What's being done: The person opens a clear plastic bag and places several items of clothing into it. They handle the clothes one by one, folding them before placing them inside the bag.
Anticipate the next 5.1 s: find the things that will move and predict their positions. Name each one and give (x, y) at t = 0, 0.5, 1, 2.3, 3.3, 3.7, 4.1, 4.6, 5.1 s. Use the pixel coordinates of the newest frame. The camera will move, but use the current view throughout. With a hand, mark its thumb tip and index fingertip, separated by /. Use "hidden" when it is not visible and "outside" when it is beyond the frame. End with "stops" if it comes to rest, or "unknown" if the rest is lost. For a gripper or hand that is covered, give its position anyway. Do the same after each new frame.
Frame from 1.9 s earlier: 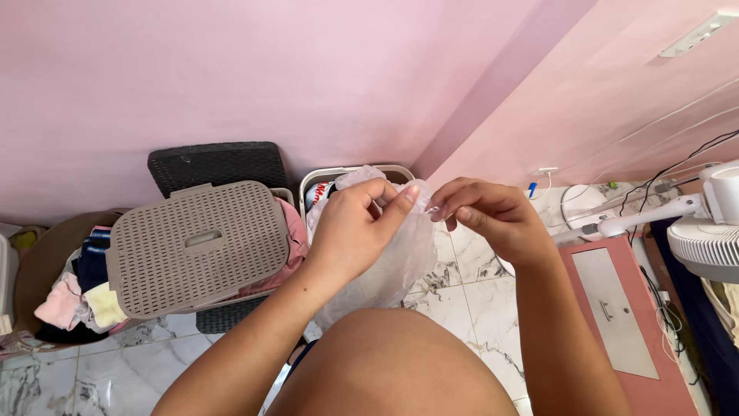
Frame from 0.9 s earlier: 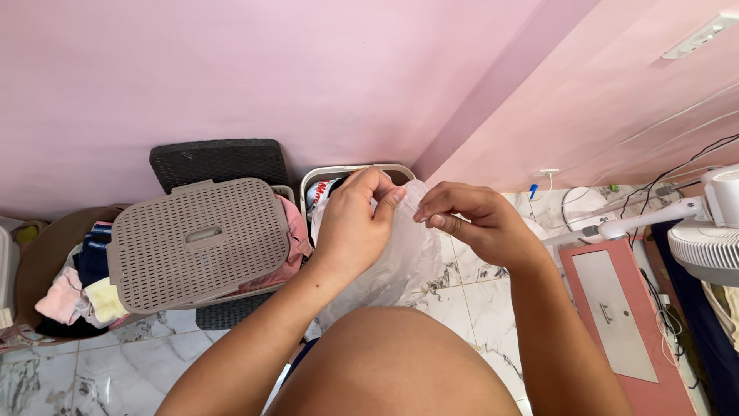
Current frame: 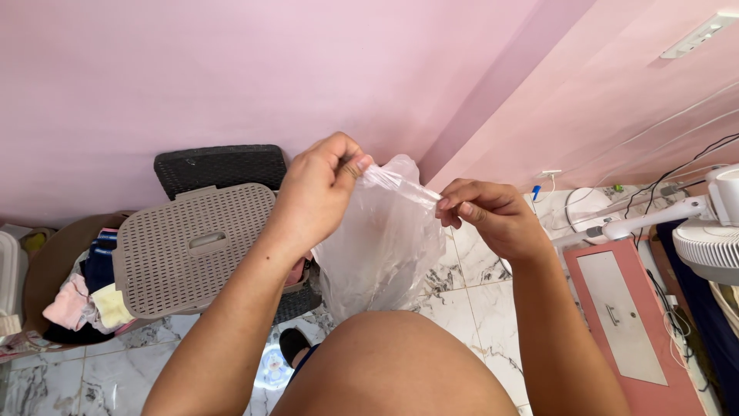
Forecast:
clear plastic bag: (379, 240) (364, 243) (348, 247) (386, 204) (456, 124) (471, 96) (501, 113) (500, 126) (495, 108)
left hand: (367, 158)/(358, 165) (344, 156)/(335, 172) (334, 143)/(323, 158) (412, 50)/(405, 70) outside outside outside outside outside
right hand: (463, 208)/(445, 208) (458, 218)/(435, 210) (466, 220)/(439, 208) (495, 151)/(468, 174) (587, 126)/(565, 169) (527, 140)/(519, 143) (410, 141)/(400, 139) (443, 153)/(441, 171) (414, 142)/(423, 144)

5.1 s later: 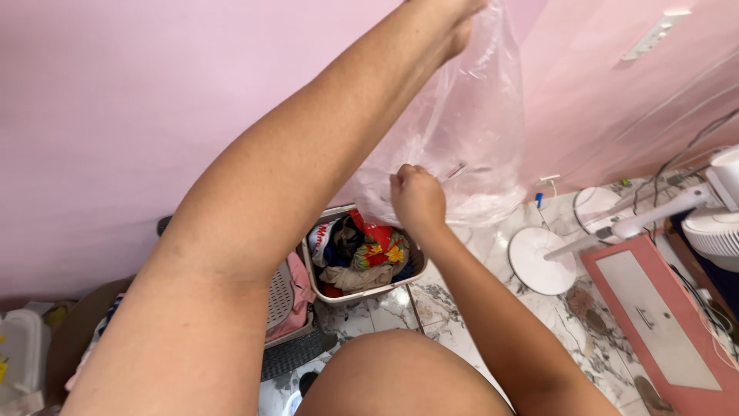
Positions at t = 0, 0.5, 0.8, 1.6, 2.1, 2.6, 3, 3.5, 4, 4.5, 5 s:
clear plastic bag: (456, 139) (402, 216) (390, 243) (349, 260) (326, 257) (354, 230) (343, 239) (342, 266) (358, 290) (352, 299) (342, 301)
left hand: outside (239, 88)/(245, 100) (298, 135)/(278, 113) (341, 184)/(342, 190) (298, 243)/(290, 242) (332, 244)/(336, 230) (315, 254)/(331, 239) (324, 284)/(311, 246) (319, 262)/(316, 257) (306, 256)/(288, 244) (329, 253)/(324, 236)
right hand: (387, 179)/(397, 180) (469, 185)/(473, 177) (431, 199)/(433, 186) (396, 226)/(405, 173) (396, 195)/(401, 190) (404, 220)/(416, 221) (376, 252)/(375, 225) (395, 241)/(394, 234) (384, 254)/(384, 221) (361, 255)/(365, 248) (345, 257)/(350, 226)

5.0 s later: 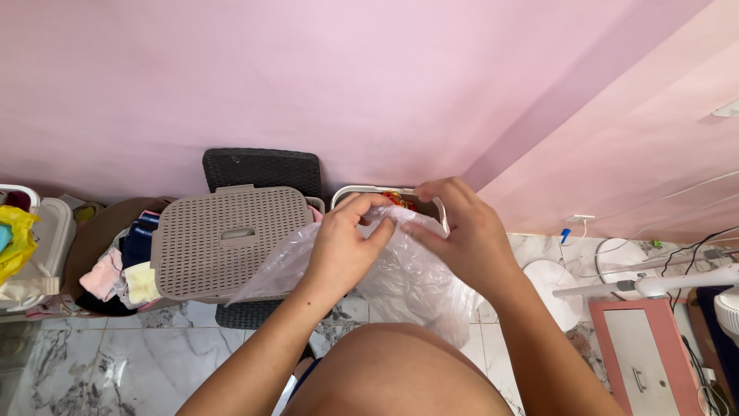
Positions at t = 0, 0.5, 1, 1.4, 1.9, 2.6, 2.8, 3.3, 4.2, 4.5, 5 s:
clear plastic bag: (393, 268) (394, 262) (384, 253) (380, 244) (376, 247) (375, 246) stops
left hand: (393, 219)/(391, 201) (385, 214)/(380, 202) (377, 203)/(379, 186) (368, 206)/(349, 199) (358, 201)/(361, 184) (383, 220)/(379, 211) (380, 211)/(368, 208) (394, 225)/(386, 218) (368, 208)/(344, 215) (368, 206)/(347, 211) (371, 213)/(346, 221)
right hand: (409, 226)/(423, 198) (407, 226)/(420, 196) (411, 234)/(415, 223) (414, 201)/(410, 214) (383, 240)/(387, 219) (394, 221)/(395, 213) (410, 222)/(410, 216) (407, 214)/(405, 213) (413, 213)/(419, 209) (393, 228)/(401, 209) (396, 225)/(404, 229)

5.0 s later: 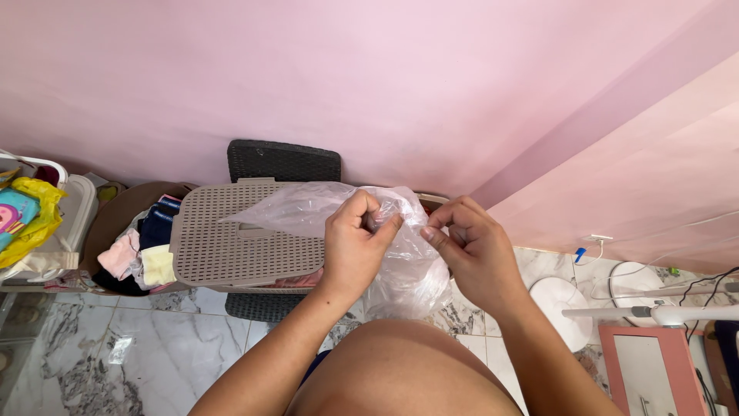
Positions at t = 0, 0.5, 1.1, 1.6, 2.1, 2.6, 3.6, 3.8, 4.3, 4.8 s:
left hand: (401, 217)/(377, 224) (399, 217)/(380, 227) (414, 223)/(405, 216) (419, 224)/(415, 221) (413, 218)/(407, 227) (393, 208)/(396, 208) (398, 215)/(388, 216) (401, 224)/(392, 224) (391, 216)/(389, 219) (394, 227)/(392, 225)
right hand: (427, 231)/(434, 236) (423, 240)/(436, 223) (440, 223)/(431, 219) (438, 229)/(434, 213) (434, 232)/(438, 218) (416, 244)/(416, 235) (421, 221)/(409, 222) (421, 224)/(421, 229) (411, 231)/(410, 227) (417, 233)/(411, 226)

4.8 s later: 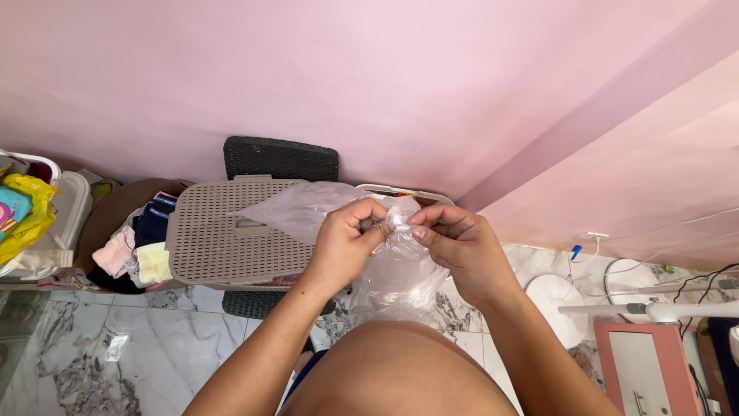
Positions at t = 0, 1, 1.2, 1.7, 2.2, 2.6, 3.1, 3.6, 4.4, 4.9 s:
clear plastic bag: (390, 261) (393, 270) (394, 269) (385, 265) (389, 283) (402, 282) (417, 295) (425, 300) (428, 305) (402, 313)
left hand: (392, 225)/(390, 224) (402, 241)/(395, 240) (398, 238)/(394, 227) (386, 228)/(376, 235) (411, 261)/(422, 211) (408, 226)/(425, 227) (411, 225)/(444, 226) (392, 225)/(424, 235) (390, 217)/(435, 269) (429, 253)/(431, 282)
right hand: (416, 232)/(410, 225) (424, 227)/(417, 232) (424, 224)/(420, 229) (413, 240)/(415, 225) (432, 223)/(427, 230) (448, 214)/(448, 217) (452, 207)/(452, 210) (448, 214)/(453, 208) (454, 219)/(461, 215) (442, 277)/(442, 270)

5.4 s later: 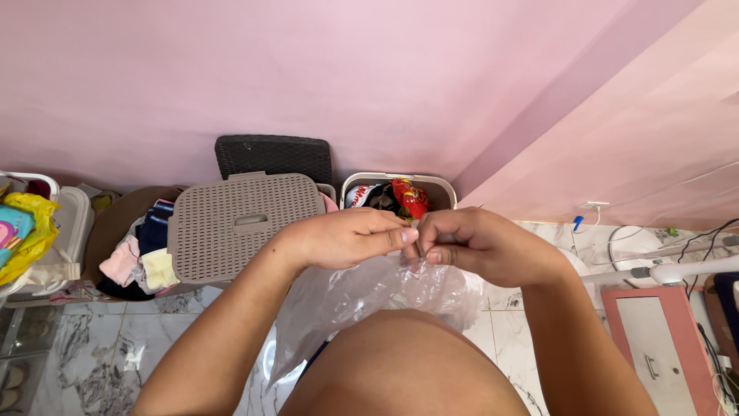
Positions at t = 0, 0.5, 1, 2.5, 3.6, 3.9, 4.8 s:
clear plastic bag: (375, 289) (367, 282) (359, 281) (369, 276) (352, 298) (349, 300) (341, 290)
left hand: (411, 232)/(413, 262) (413, 220)/(398, 247) (405, 221)/(403, 260) (392, 237)/(388, 254) (389, 289)/(406, 291) (389, 292)/(393, 296) (374, 269)/(368, 274)
right hand: (427, 257)/(430, 258) (417, 255)/(419, 252) (423, 264)/(425, 261) (419, 258)/(420, 256) (426, 285)/(424, 283) (433, 289)/(437, 286) (414, 281)/(405, 275)

